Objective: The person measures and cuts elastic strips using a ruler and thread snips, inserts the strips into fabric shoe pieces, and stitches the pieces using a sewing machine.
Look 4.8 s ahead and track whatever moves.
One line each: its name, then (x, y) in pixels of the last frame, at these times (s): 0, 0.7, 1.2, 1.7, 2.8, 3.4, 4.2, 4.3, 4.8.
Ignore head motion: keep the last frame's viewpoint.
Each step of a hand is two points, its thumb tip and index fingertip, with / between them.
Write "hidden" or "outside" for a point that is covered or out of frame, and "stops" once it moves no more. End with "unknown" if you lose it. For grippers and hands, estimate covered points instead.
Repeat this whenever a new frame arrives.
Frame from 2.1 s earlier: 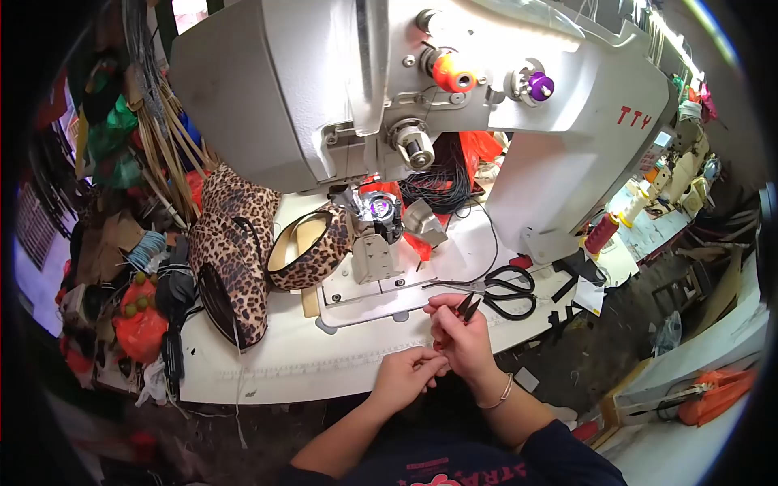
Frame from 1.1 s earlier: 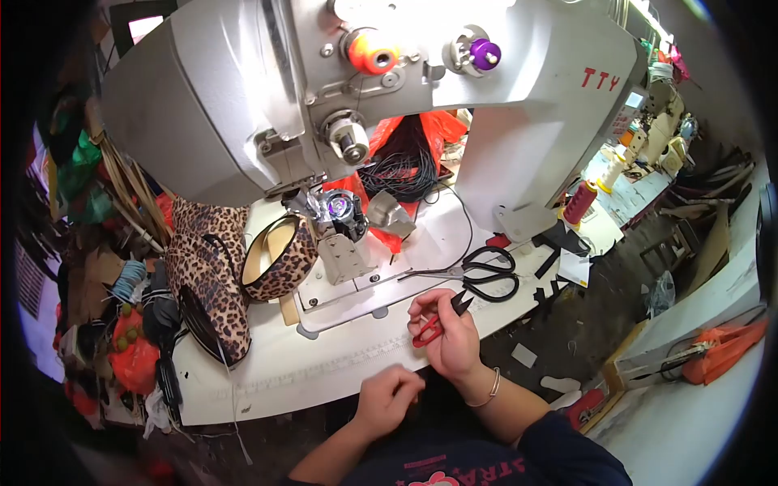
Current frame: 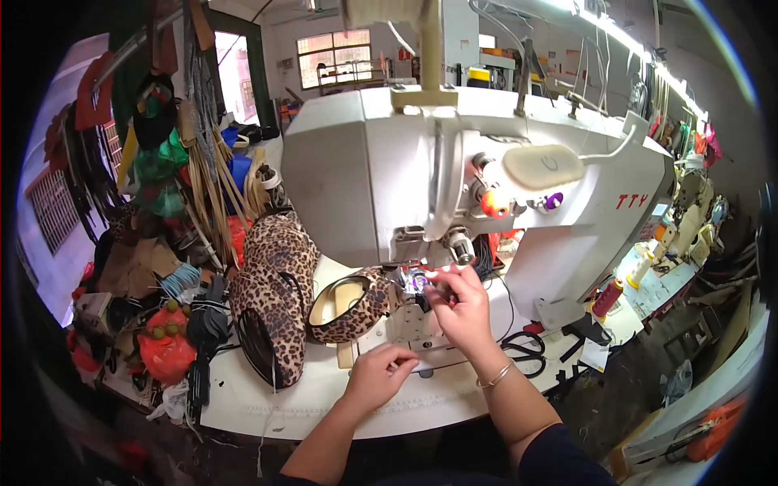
red-handled thread snips: (442, 289) (446, 317) (607, 300) (621, 283) (458, 290) (450, 294) hidden hidden hidden
metal bobbin cover: (453, 294) (453, 294) (453, 294) (453, 294) (446, 302) (429, 286) stops
left hand: (414, 362)/(412, 357) (415, 337)/(418, 316) (375, 335)/(376, 331) (371, 324)/(357, 303) (401, 333)/(399, 327) (392, 332)/(391, 325) (387, 323)/(387, 320) (386, 324)/(386, 321) (318, 285)/(325, 284)
right hand: (428, 293)/(433, 280) (424, 330)/(430, 326) (598, 292)/(600, 288) (644, 265)/(631, 263) (430, 303)/(441, 273) (431, 311)/(443, 269) (661, 231)/(662, 232) (668, 215)/(666, 219) (664, 221)/(655, 221)

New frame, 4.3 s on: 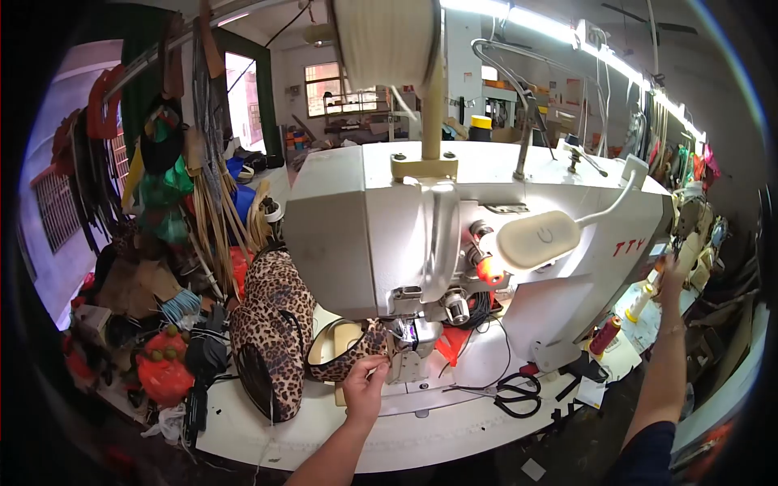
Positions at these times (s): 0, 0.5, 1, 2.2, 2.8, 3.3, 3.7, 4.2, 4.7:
black elastic cord: (508, 357) (508, 357) (508, 357) (508, 357) (508, 357) (508, 357) (508, 357) (508, 357) (490, 373)
leopard-print shoe upper with tan lining: hidden hidden hidden hidden hidden hidden (263, 365) (215, 373) (241, 388)
thin white tie strip: (264, 451) (264, 451) (264, 451) (231, 464) (201, 437) (134, 260) hidden hidden hidden
left hand: (384, 367)/(384, 363) (318, 328)/(325, 327) (310, 421)/(298, 409) (262, 434)/(254, 422) (195, 439)/(206, 439) (142, 287)/(139, 282) (261, 382)/(253, 375) (237, 423)/(224, 416) (293, 437)/(299, 424)
right hand: (666, 248)/(665, 252) (662, 256)/(653, 256) (455, 418)/(463, 396) (275, 415)/(260, 391) unknown

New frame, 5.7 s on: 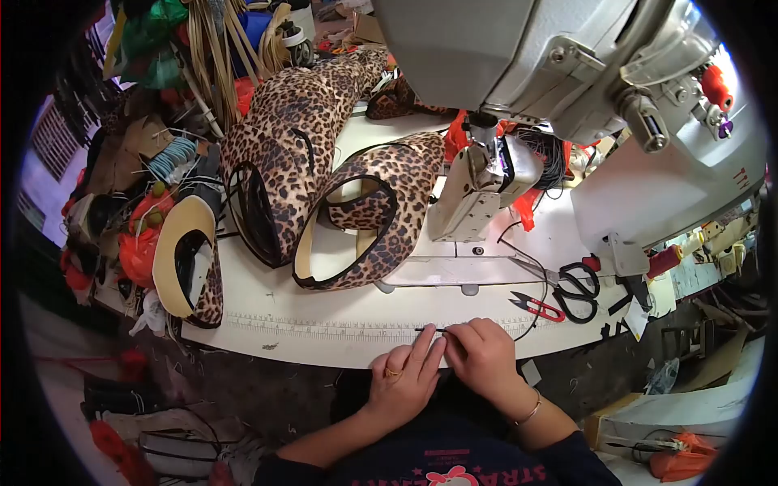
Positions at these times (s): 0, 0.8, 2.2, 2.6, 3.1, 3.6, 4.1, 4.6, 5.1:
black elastic cord: (517, 337) (484, 327) (522, 287) (508, 210) (539, 269) (535, 275) (538, 273) (501, 201) (494, 172)
leopard-print shoe upper with black trim: (371, 219) (371, 219) (382, 293) (395, 301) (409, 299) (403, 303) (401, 305) (442, 222) (438, 202)
left hand: (433, 375)/(439, 344) (433, 378)/(433, 340) (382, 272)/(391, 291) (403, 285)/(411, 301) (421, 281)/(430, 302) (430, 304)/(440, 310) (439, 322)/(439, 317) (467, 192)/(460, 192) (461, 167)/(459, 154)
right hand: (450, 340)/(453, 336) (480, 332)/(481, 325) (555, 291)/(559, 288) (529, 225)/(532, 220) (492, 338)/(494, 331) (469, 327)/(471, 319) (464, 331)/(467, 320) (520, 209)/(525, 201) (529, 168)/(523, 158)

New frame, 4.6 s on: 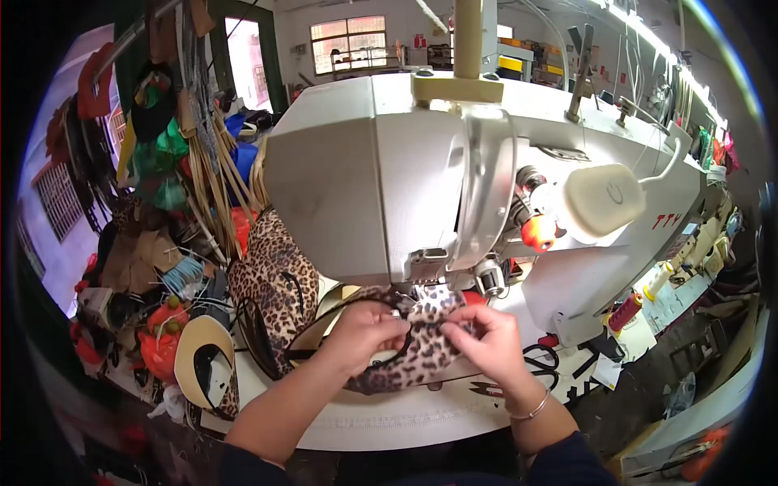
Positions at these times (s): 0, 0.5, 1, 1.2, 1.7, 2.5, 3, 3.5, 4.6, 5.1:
black elastic cord: (438, 321) (434, 297) (427, 299) (426, 297) (459, 296) (458, 296) (460, 295) (475, 299) (490, 303) (490, 303)
leopard-print shoe upper with black trim: (399, 340) (398, 324) (395, 329) (396, 327) (404, 324) (405, 326) (405, 324) (409, 326) (396, 322) (396, 322)
left hand: (404, 323)/(401, 323) (403, 302)/(401, 292) (405, 302)/(396, 295) (405, 302)/(393, 295) (404, 298)/(401, 292) (403, 301)/(405, 296) (404, 300)/(404, 293) (397, 307)/(400, 299) (578, 366)/(565, 340) (574, 368)/(566, 339)
right hand: (444, 328)/(448, 321) (449, 297)/(446, 289) (444, 308)/(440, 298) (446, 304)/(432, 291) (553, 307)/(556, 297) (577, 333)/(578, 325) (571, 337)/(572, 330) (575, 335)/(576, 330) (670, 236)/(678, 227) (703, 230)/(690, 212)

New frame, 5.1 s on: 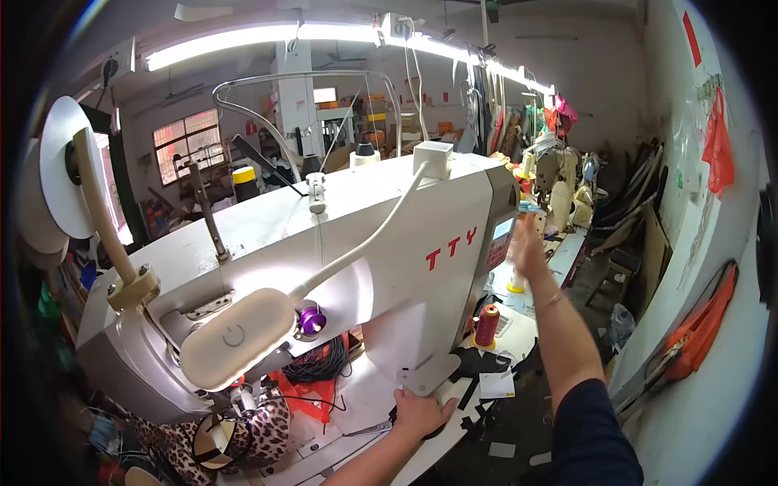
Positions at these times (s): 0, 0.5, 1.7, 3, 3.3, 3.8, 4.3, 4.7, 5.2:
black elastic cord: (300, 399) (300, 399) (300, 399) (300, 399) (319, 396) (321, 392) (318, 398) (315, 389) (321, 395)
left hand: (454, 401)/(432, 381) (451, 401)/(432, 384) (449, 401)/(431, 382) (340, 468)/(341, 463) (225, 420)/(231, 414) (241, 417)/(240, 411) stops
right hand: (531, 212)/(512, 202) (523, 161)/(495, 173) (496, 157)/(485, 167) (505, 149)/(510, 156) (516, 208)/(515, 197) (521, 179)/(513, 181) (474, 319)/(480, 308) (428, 379)/(431, 375) (427, 380)/(430, 377)

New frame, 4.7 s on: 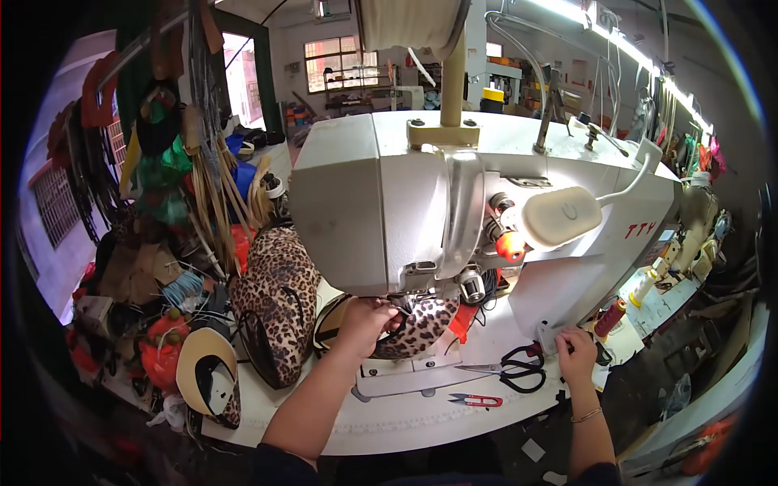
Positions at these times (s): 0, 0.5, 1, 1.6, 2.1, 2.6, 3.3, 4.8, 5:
right hand: (560, 339)/(563, 337) (559, 339)/(563, 338) (599, 315)/(600, 314) (666, 249)/(670, 244) (684, 199)/(676, 200) (658, 261)/(660, 257) (597, 314)/(603, 307) (565, 333)/(567, 328) (558, 337)/(560, 336)

